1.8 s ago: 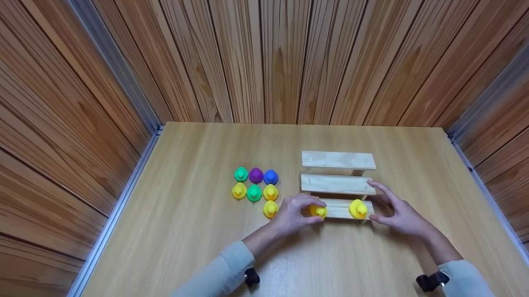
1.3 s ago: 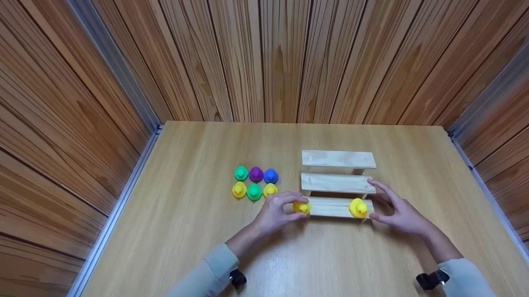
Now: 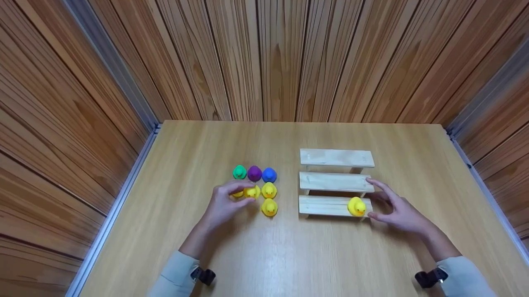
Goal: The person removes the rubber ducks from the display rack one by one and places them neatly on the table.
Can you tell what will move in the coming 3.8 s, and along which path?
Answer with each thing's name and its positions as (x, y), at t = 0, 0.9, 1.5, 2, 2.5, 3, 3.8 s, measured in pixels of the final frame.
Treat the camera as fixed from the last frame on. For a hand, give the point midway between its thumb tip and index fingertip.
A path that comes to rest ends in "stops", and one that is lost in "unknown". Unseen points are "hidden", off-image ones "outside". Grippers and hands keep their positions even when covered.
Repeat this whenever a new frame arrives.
yellow rubber duck: (251, 191) (246, 204) (252, 210) stops
left hand: (259, 193) (254, 205) (259, 212) (259, 210) (258, 210) (257, 206) (273, 203)

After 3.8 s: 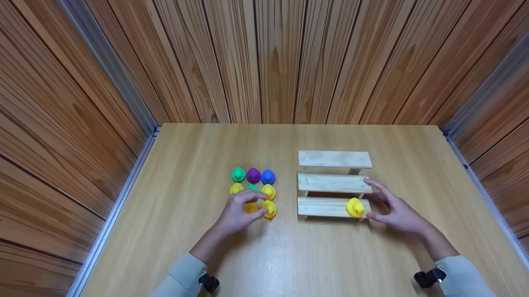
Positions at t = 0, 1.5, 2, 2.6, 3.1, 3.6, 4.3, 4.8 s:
yellow rubber duck: (355, 208) (355, 208) (355, 208) (355, 208) (355, 207) (355, 208) (349, 212) (341, 214)
left hand: (272, 204) (335, 206) (355, 210) (365, 211) (368, 209) (368, 209) (360, 214) (352, 216)

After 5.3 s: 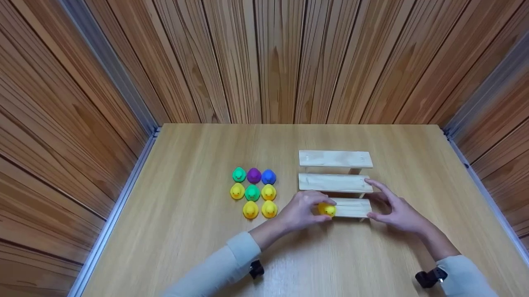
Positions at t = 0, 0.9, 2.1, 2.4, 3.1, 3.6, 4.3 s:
yellow rubber duck: (327, 209) (292, 202) (245, 197) (235, 197) (232, 209) stops
left hand: (338, 211) (302, 204) (253, 199) (243, 199) (240, 210) stops

